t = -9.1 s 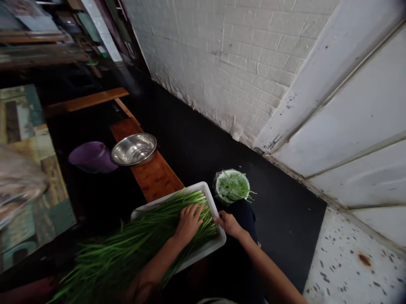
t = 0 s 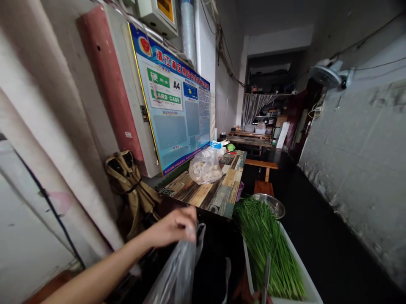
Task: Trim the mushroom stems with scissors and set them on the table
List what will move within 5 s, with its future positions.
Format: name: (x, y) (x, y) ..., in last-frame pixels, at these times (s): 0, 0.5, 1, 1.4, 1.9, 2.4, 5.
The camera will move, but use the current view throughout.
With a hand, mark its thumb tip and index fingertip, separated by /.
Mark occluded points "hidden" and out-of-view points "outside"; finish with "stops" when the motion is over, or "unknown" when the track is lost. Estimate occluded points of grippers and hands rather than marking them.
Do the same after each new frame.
small clear bag of mushrooms: (174, 274) outside outside outside outside outside (214, 188)
scissors with pale green handles: hidden (270, 290) outside hidden hidden hidden (254, 200)
left hand: (198, 239)/(192, 243) outside outside outside outside unknown

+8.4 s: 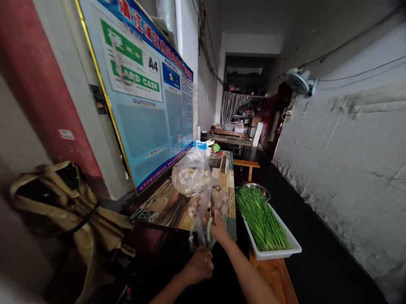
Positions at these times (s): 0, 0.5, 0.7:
scissors with pale green handles: (211, 221) (217, 194) (221, 186)
single brown mushroom: (202, 227) (196, 222) hidden
right hand: (206, 221)/(209, 214) (218, 195)/(220, 188) (222, 189)/(222, 184)

